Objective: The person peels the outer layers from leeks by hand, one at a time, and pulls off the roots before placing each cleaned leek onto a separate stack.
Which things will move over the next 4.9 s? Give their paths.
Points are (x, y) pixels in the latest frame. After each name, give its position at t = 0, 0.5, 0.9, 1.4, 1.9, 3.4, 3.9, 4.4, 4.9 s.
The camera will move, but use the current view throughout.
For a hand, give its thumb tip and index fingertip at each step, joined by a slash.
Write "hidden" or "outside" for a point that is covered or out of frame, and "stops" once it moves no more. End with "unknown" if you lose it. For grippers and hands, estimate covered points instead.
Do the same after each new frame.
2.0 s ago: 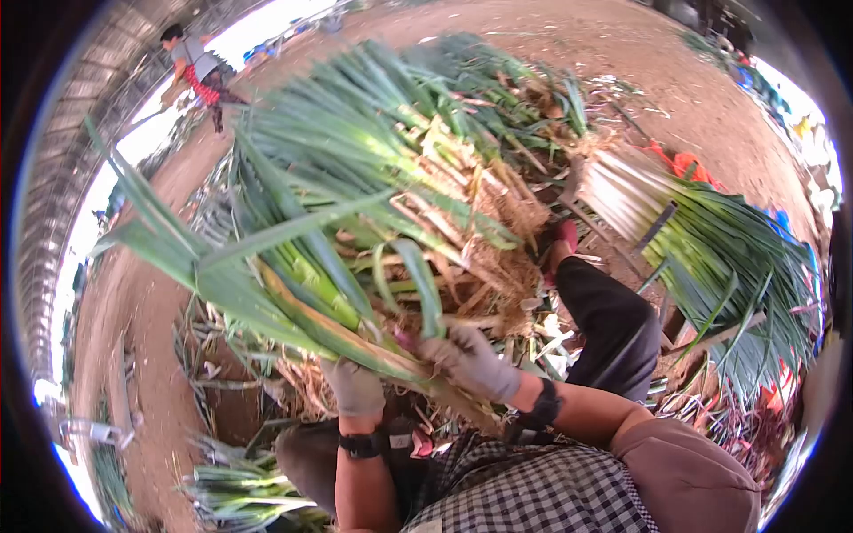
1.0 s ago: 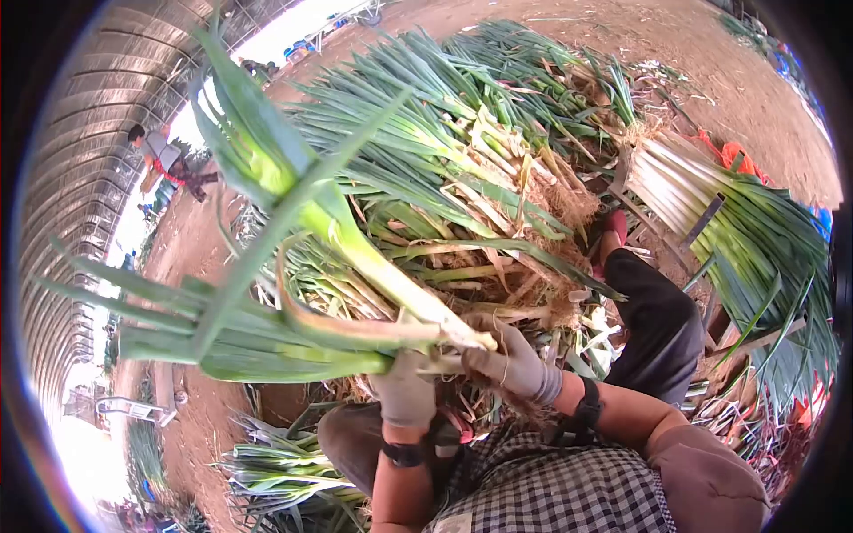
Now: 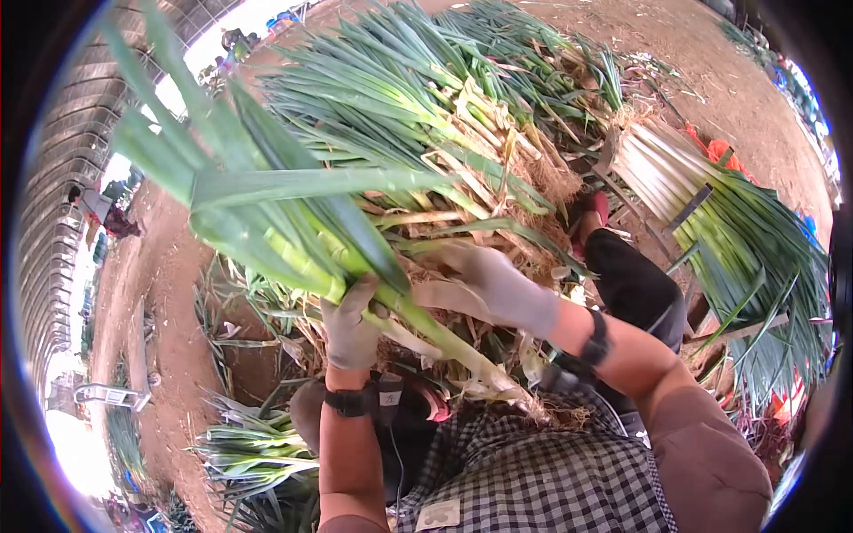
pair of leeks: (340, 273) (331, 288) (324, 294) (333, 313) (335, 321) (320, 253) (199, 311) (210, 318) (234, 318)
left hand: (360, 274)/(366, 273) (355, 290)/(356, 281) (346, 303)/(356, 284) (342, 340)/(354, 305) (339, 357)/(354, 323) (311, 265)/(314, 251) (186, 300)/(191, 304) (219, 299)/(223, 298) (226, 299)/(227, 293)
right hand: (426, 296)/(437, 282) (473, 289)/(473, 298) (503, 337)/(497, 313) (412, 357)/(414, 356) (445, 384)/(443, 377) (397, 378)/(387, 361) (562, 418)/(558, 401) (327, 295)/(313, 254) (358, 285)/(356, 272)

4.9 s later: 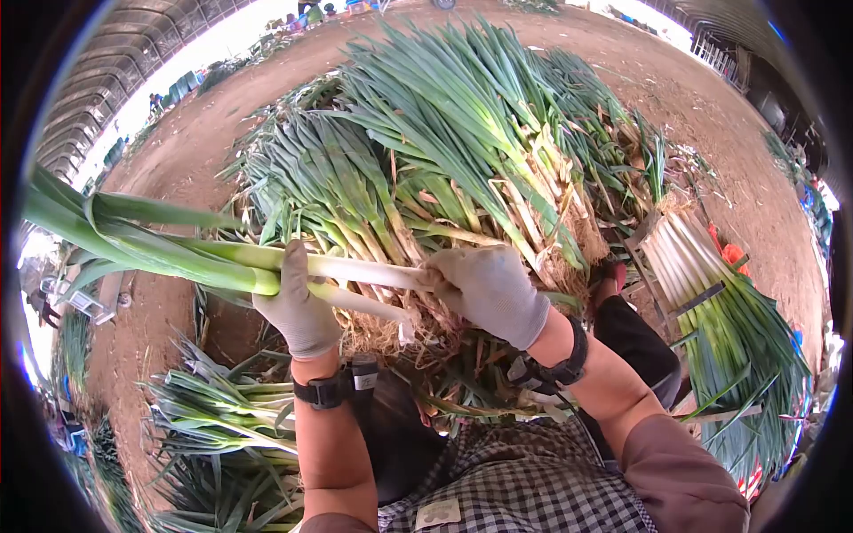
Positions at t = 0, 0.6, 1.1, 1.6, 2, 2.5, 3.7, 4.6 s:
pair of leeks: (260, 269) (226, 279) (222, 394) (214, 420) (201, 412) (204, 416) (235, 439) hidden
left hand: (291, 245)/(290, 238) (262, 263)/(238, 238) (273, 378)/(250, 357) (268, 403)/(245, 388) (263, 389)/(253, 383) (263, 393)/(272, 398) (187, 430)/(188, 429) (430, 284)/(432, 281)
right hand: (442, 279)/(441, 267) (439, 310)/(440, 292) (460, 348)/(461, 349) (565, 311)/(563, 306) (443, 379)/(450, 361) (443, 355)/(449, 356) (443, 276)/(450, 277) (518, 383)/(525, 363)

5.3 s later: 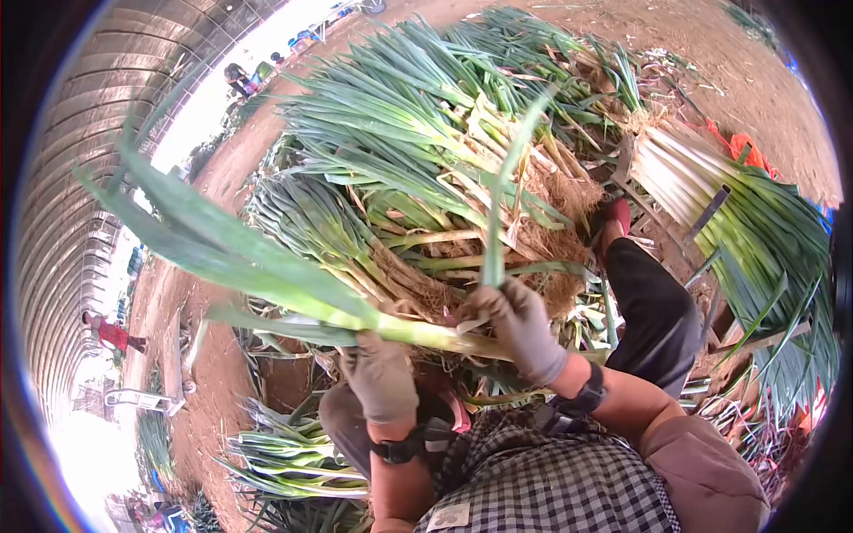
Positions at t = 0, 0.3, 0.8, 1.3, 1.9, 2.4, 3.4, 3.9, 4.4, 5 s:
leek: (353, 317) (325, 317) (345, 260) (341, 299) (342, 284) (323, 291) (314, 362) (283, 389) (299, 395) (307, 390)
left hand: (379, 329)/(380, 309) (316, 329)/(328, 298) (351, 279)/(357, 266) (399, 327)/(397, 324) (353, 347)/(381, 332) (356, 309)/(364, 291) (267, 352)/(301, 313) (233, 371)/(248, 355) (258, 378)/(266, 360) (245, 403)/(255, 392)
right hand: (483, 294)/(477, 297) (530, 303)/(542, 272) (462, 359)/(460, 328) (469, 346)/(473, 310) (456, 354)/(450, 327) (469, 343)/(467, 350) (442, 406)/(438, 400) (522, 410)/(501, 409) (331, 404)/(342, 423) (631, 372)/(629, 351)

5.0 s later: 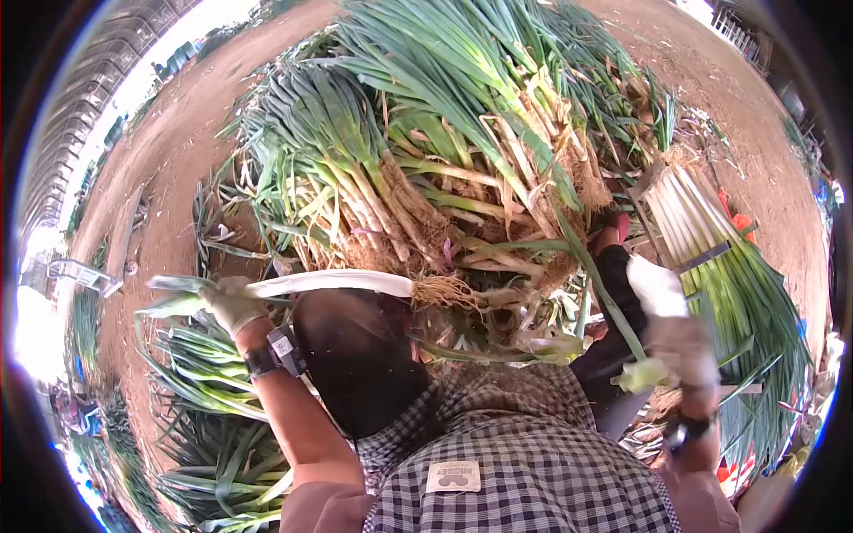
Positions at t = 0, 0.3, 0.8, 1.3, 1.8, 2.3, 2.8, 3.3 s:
leek: (273, 286) (179, 320) (238, 380) hidden hidden hidden hidden hidden
leek: hidden hidden hidden (400, 173) (468, 108) (508, 141) (458, 108) (467, 114)
left hand: (197, 284)/(212, 274) (134, 316)/(149, 314) (212, 350)/(217, 349) (326, 176)/(362, 182) (465, 111)/(465, 121) (530, 326)/(537, 325) (491, 127)/(502, 132) (526, 247)/(531, 239)
right hand: (632, 353)/(630, 335) (506, 279)/(511, 265) (395, 213)/(405, 211) (477, 324)/(455, 294) (536, 277)/(548, 271) (571, 254)/(568, 247) (546, 263)/(522, 262) (577, 266)/(550, 260)

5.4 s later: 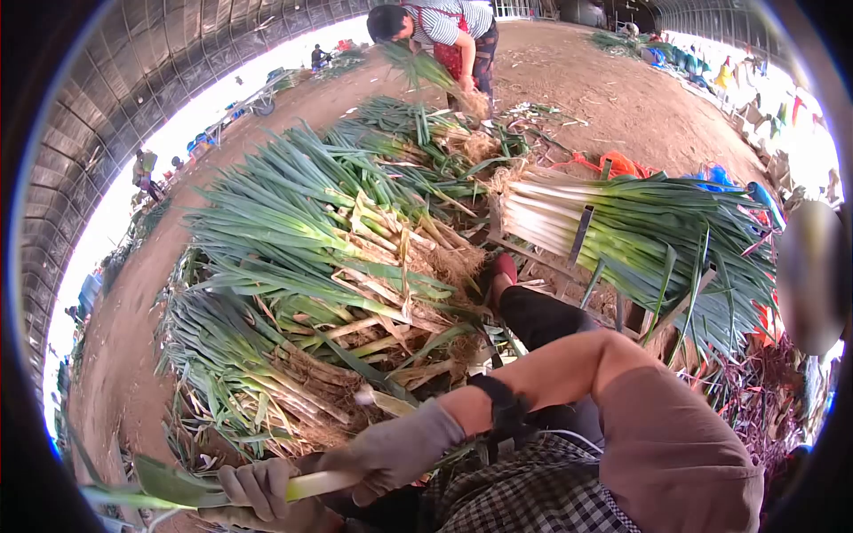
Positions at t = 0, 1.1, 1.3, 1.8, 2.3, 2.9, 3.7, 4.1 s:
leek: (273, 490) outside outside hidden hidden hidden hidden hidden
leek: hidden hidden hidden (256, 364) (294, 332) (292, 364) (268, 333) (266, 343)
left hand: (207, 492)/(241, 502) outside/(197, 529) outside (214, 432)/(231, 430) (306, 349)/(313, 352) (304, 363)/(313, 355) (293, 337)/(302, 330) (309, 354)/(308, 337)
right hand: (357, 484)/(347, 469) (369, 412)/(369, 397) (316, 410)/(330, 396) (325, 407)/(332, 394) (395, 392)/(393, 374) (408, 365)/(399, 341) (411, 366)/(406, 343) (412, 366)/(407, 346)

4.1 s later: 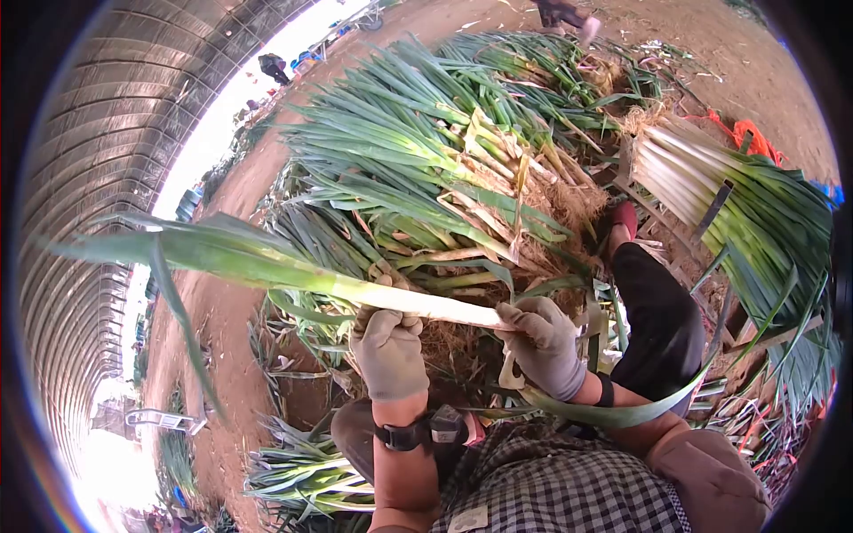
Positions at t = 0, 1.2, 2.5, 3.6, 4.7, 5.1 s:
leek: (340, 285) (339, 269) (340, 272) (309, 350) (274, 327) (290, 341)
left hand: (387, 303)/(390, 281) (330, 279)/(348, 271) (330, 281)/(363, 270) (267, 340)/(299, 334) (249, 315)/(274, 313) (251, 327)/(280, 325)
right hand: (504, 330)/(503, 309) (499, 341)/(496, 319) (489, 355)/(476, 346) (464, 387)/(447, 374) (371, 343)/(356, 337) (492, 392)/(487, 387)

